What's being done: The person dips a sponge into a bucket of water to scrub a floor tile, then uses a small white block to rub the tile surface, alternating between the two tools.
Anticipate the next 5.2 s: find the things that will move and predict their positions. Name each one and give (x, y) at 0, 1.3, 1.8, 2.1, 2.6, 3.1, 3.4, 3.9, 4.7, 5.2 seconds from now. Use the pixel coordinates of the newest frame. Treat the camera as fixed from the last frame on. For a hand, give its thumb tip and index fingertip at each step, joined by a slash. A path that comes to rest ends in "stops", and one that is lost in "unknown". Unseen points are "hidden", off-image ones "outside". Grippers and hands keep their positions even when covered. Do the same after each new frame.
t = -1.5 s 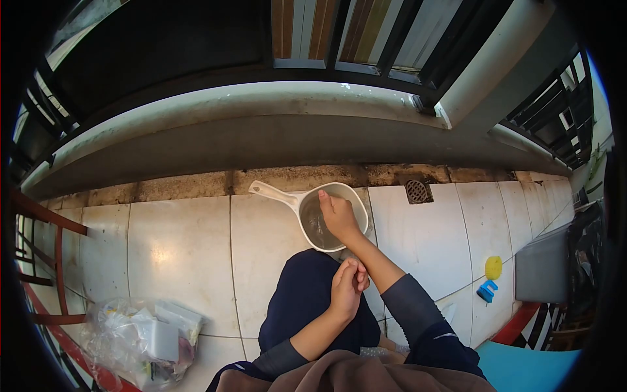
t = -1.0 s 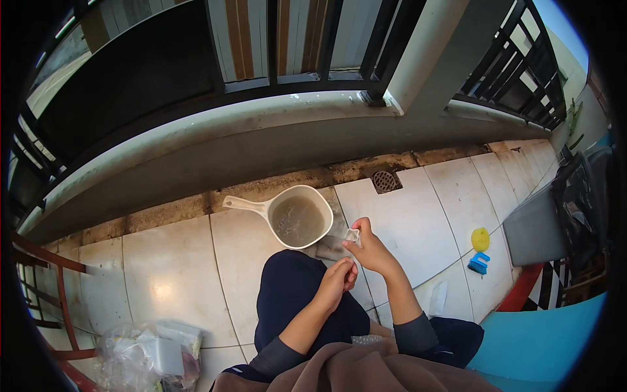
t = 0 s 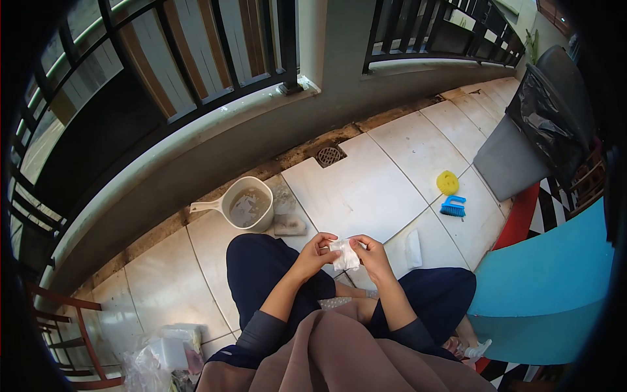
small white cleaning pad: (344, 255) (343, 205) (328, 169) (337, 195) (341, 221) (312, 166) (308, 162) (340, 229) (309, 191) (294, 168)
left hand: (339, 251)/(337, 240) (350, 270)/(344, 271) (349, 256)/(343, 259) (347, 255)/(342, 259) (348, 257)/(343, 261) (347, 255)/(340, 261) (346, 253)/(338, 259) (347, 258)/(341, 262) (347, 264)/(340, 268) (351, 265)/(343, 267)
right hand: (349, 243)/(347, 242) (331, 225)/(339, 199) (315, 184)/(323, 163) (327, 217)/(333, 191) (335, 245)/(335, 218) (300, 180)/(308, 160) (296, 175)/(304, 155) (336, 255)/(334, 228) (305, 212)/(304, 192) (285, 186)/(290, 167)

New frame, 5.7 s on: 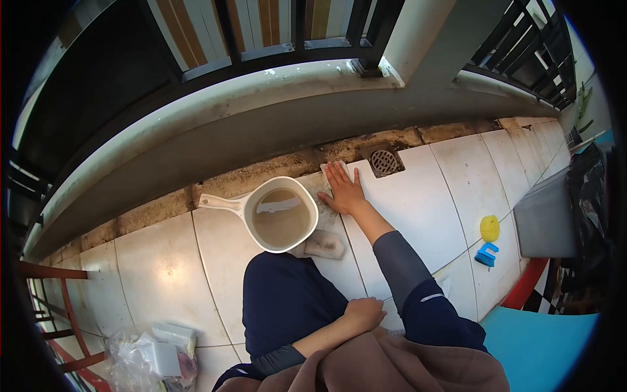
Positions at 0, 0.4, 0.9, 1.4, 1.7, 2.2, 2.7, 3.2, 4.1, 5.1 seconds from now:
small white cleaning pad: (335, 174) (358, 227) (356, 225) (334, 175) (350, 193) (378, 223) (370, 242) (344, 179) (358, 167) (339, 168)
right hand: (319, 194)/(329, 166) (348, 257)/(352, 227) (348, 251)/(349, 226) (324, 195)/(328, 172) unknown

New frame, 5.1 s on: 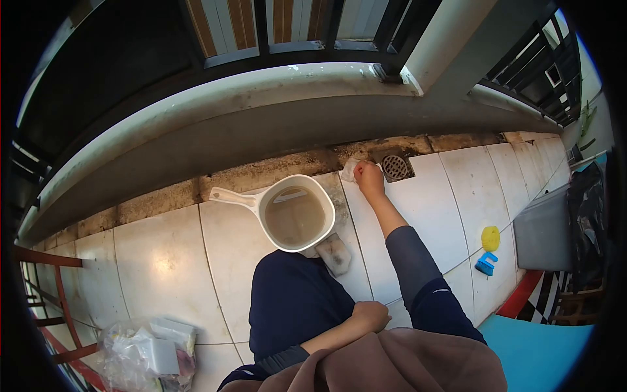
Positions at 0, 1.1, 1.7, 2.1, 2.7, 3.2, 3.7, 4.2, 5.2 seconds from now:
small white cleaning pad: (353, 171) (373, 168) (350, 172) (359, 206) (391, 296) (372, 229) (358, 197) (391, 299) (380, 201)
right hand: (358, 170)/(358, 171) (376, 167)/(376, 167) (353, 171)/(353, 173) (365, 211)/(363, 210) (383, 316)/(392, 296) (359, 255)/(369, 228) (347, 221)/(356, 196) (383, 326)/(390, 300) (364, 220)/(378, 198)

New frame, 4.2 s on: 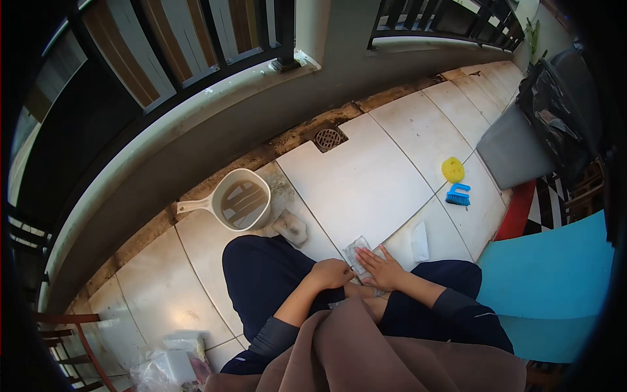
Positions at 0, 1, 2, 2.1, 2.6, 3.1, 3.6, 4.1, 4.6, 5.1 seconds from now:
small white cleaning pad: (360, 254) (317, 170) (343, 198) (331, 186) (327, 179) (368, 231) (329, 162) (373, 225) (353, 192) (353, 191)
right hand: (363, 282)/(359, 255) (308, 191)/(315, 168) (326, 222)/(335, 190) (315, 209)/(323, 177) (309, 197)/(320, 169) (352, 255)/(359, 223) (309, 176)/(322, 152) (357, 246)/(366, 215) (336, 210)/(346, 182) unknown

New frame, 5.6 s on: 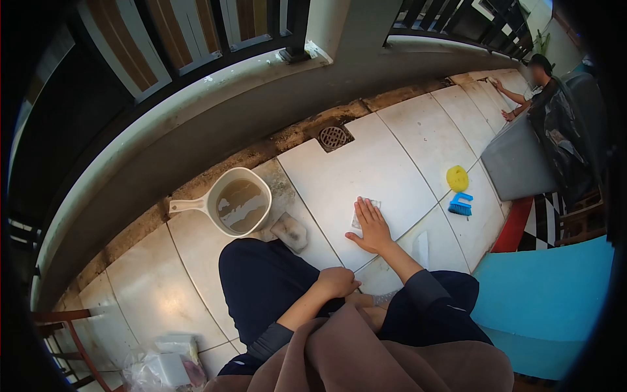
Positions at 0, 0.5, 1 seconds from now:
small white cleaning pad: (357, 196) (356, 196) (408, 225)

